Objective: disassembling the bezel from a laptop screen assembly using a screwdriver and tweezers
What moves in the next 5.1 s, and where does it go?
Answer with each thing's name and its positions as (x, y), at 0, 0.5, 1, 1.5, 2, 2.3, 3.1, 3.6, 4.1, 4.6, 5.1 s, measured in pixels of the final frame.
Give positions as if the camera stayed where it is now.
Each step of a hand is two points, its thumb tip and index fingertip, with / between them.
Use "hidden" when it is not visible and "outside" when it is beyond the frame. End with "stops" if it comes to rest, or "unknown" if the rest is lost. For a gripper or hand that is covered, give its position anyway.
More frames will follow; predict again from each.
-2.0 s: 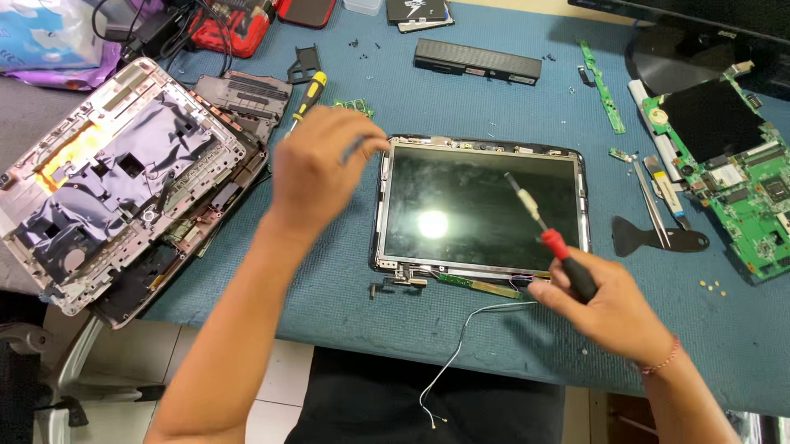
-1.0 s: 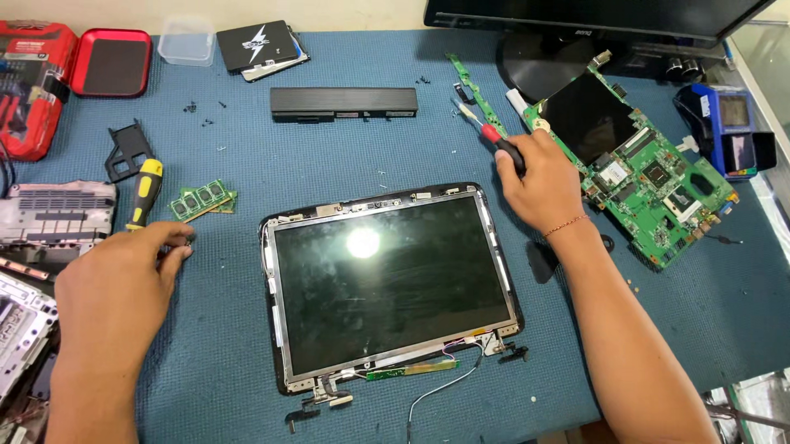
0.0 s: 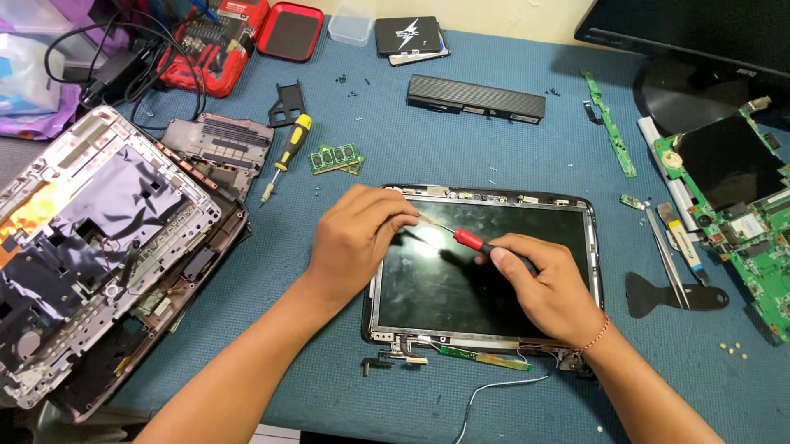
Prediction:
red and black screwdriver: (468, 239) (471, 244) (467, 243) (470, 243) (519, 211) (636, 166) (591, 192) (542, 208) (535, 213) (498, 212) (504, 193)
narrow green inverter board: (484, 358) (484, 358) (484, 358) (484, 358) (484, 358) (484, 358) (510, 361) hidden hidden hidden hidden
left hand: (412, 211)/(415, 215) (393, 198)/(391, 179) (398, 203)/(401, 195) (395, 201)/(403, 194) (424, 241)/(434, 215) (489, 337)/(500, 306) (523, 342)/(529, 338) (548, 351)/(532, 357) (555, 363)/(531, 367) (550, 361)/(525, 369) (541, 355)/(513, 370)
right hand: (495, 248)/(477, 261) (501, 250)/(478, 266) (497, 253)/(473, 270) (498, 252)/(474, 269) (544, 240)/(518, 240) (608, 193)/(608, 205) (599, 226)/(605, 221) (563, 236)/(544, 205) (552, 241)/(541, 221) (515, 245)/(501, 208) (508, 237)/(508, 218)

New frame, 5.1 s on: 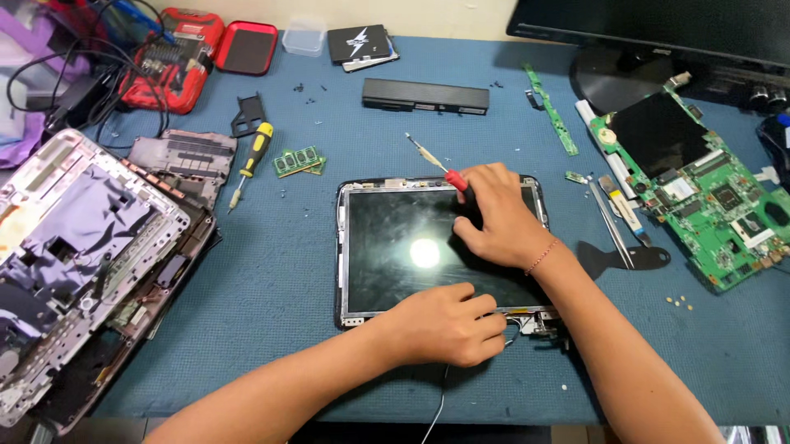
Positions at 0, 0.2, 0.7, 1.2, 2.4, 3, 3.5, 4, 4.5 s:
red and black screwdriver: (456, 180) (461, 175) (506, 165) (541, 159) (578, 147) stops
left hand: (499, 323)/(476, 341) (500, 324)/(476, 340) (498, 324)/(477, 340) (500, 327)/(477, 341) (483, 320)/(453, 327) (476, 313)/(454, 333) (472, 313)/(452, 337) (469, 312)/(450, 335) (470, 312)/(456, 331)
right hand: (463, 220)/(462, 203) (467, 214)/(467, 200) (506, 200)/(502, 186) (535, 193)/(543, 186) (538, 193)/(572, 186) stops

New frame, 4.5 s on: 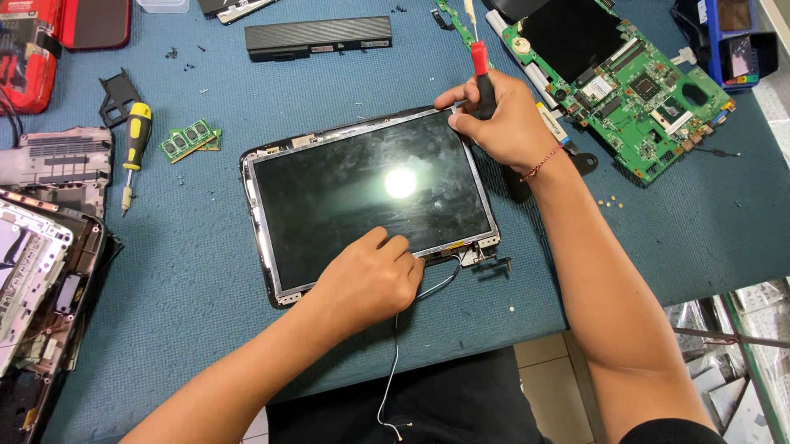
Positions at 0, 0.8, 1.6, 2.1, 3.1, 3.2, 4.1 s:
red and black screwdriver: (479, 58) (478, 58) (461, 71) (433, 105) (423, 123) (416, 131) (376, 227)
narrow green inverter board: hidden hidden (431, 257) (390, 269) (385, 268) (387, 268) (376, 273)
left hand: (406, 257)/(396, 278) (405, 259)/(402, 286) (410, 266)/(404, 294) (407, 272)/(409, 279) (355, 293)/(351, 283) (343, 293)/(341, 287) (340, 300)/(342, 284)
right hand: (455, 119)/(481, 105) (454, 115)/(477, 107) (448, 121)/(446, 114) (426, 155)/(438, 135) (425, 180)/(440, 152) (420, 184)/(437, 160) (380, 287)/(401, 248)

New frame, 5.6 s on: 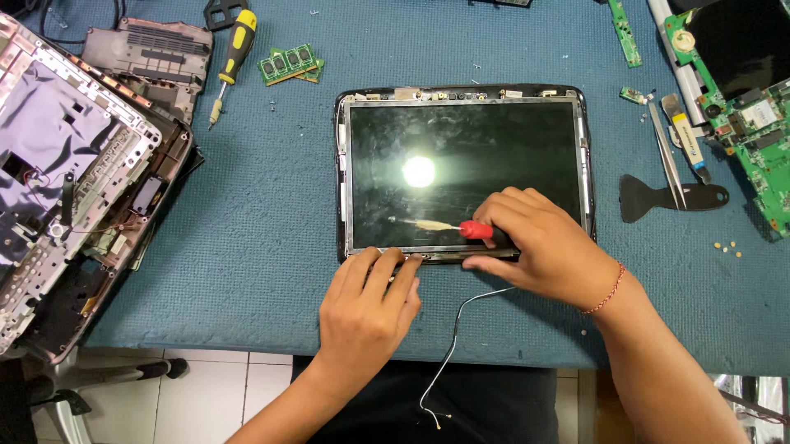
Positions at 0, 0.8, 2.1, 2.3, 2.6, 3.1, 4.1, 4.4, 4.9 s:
red and black screwdriver: (475, 229) (484, 263) (474, 315) (476, 315) (475, 317) (471, 315) (454, 309) stops
narrow green inverter board: (459, 258) (459, 258) (455, 255) (454, 255) (453, 255) (453, 252) (443, 251) stops
left hand: (413, 275)/(415, 258) (374, 242)/(363, 209) (401, 244)/(402, 247) (399, 247)/(400, 248) (399, 241)/(402, 243) (405, 251)/(406, 254) (418, 253)/(409, 251) (421, 253)/(410, 246) (417, 254)/(403, 246)
right hand: (464, 266)/(482, 241) (471, 260)/(489, 269) (476, 279)/(480, 285) (476, 278)/(480, 285) (475, 281)/(481, 285) (478, 283)/(484, 283) (459, 278)/(468, 275) stops

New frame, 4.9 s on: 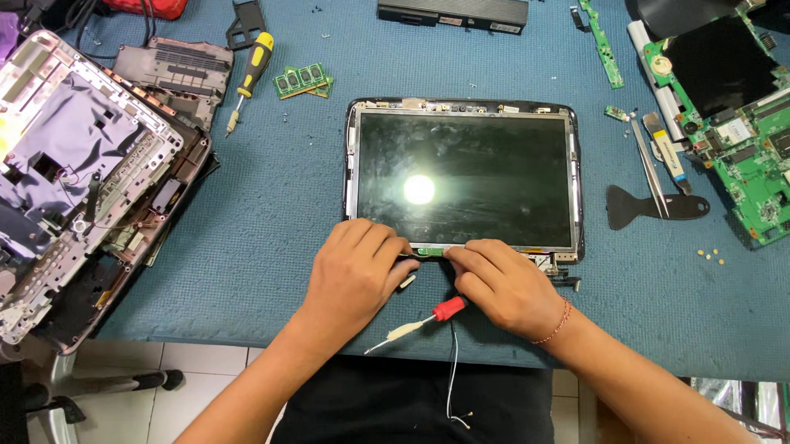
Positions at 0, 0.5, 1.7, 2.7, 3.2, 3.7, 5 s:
red and black screwdriver: (449, 308) (450, 310) (449, 310) (437, 314) (434, 320) (469, 218) (447, 249)
narrow green inverter board: (439, 252) (441, 253) (439, 253) (450, 255) (446, 255) (461, 257) (446, 263)
left hand: (415, 254)/(402, 247) (408, 250)/(408, 247) (407, 257)/(405, 260) (404, 259)/(408, 258) (408, 262)/(411, 259) (403, 256)/(409, 259) (396, 264)/(407, 244)
right hand: (454, 278)/(461, 279) (454, 276)/(462, 280) (453, 281)/(460, 282) (445, 288)/(455, 287) (440, 290)/(453, 292) (497, 238)/(490, 214) (424, 254)/(436, 235)

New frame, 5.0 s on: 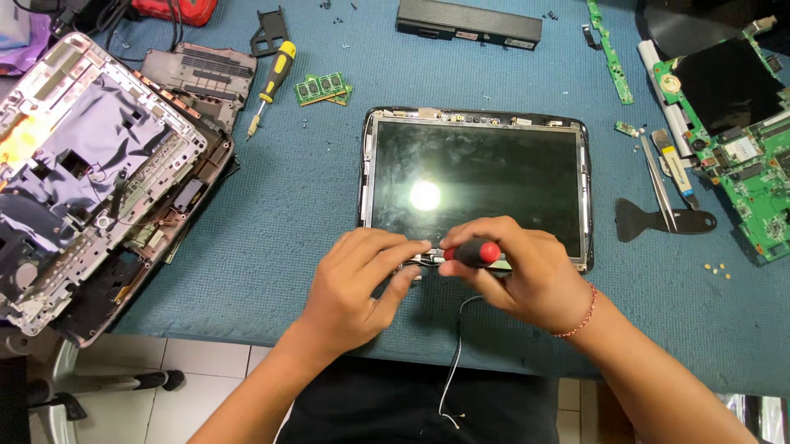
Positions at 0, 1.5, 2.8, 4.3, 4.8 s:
red and black screwdriver: (467, 253) (465, 237) (461, 246) (556, 219) (553, 222)
narrow green inverter board: (469, 264) (469, 264) hidden (521, 263) (515, 264)
left hand: (416, 266)/(428, 247) (443, 226)/(502, 191) (463, 239)/(515, 204) (511, 260)/(517, 260) (514, 273)/(514, 270)
right hand: (444, 258)/(457, 239) (450, 256)/(457, 236) (449, 263)/(456, 254) (575, 216)/(571, 200) (576, 227)/(571, 212)

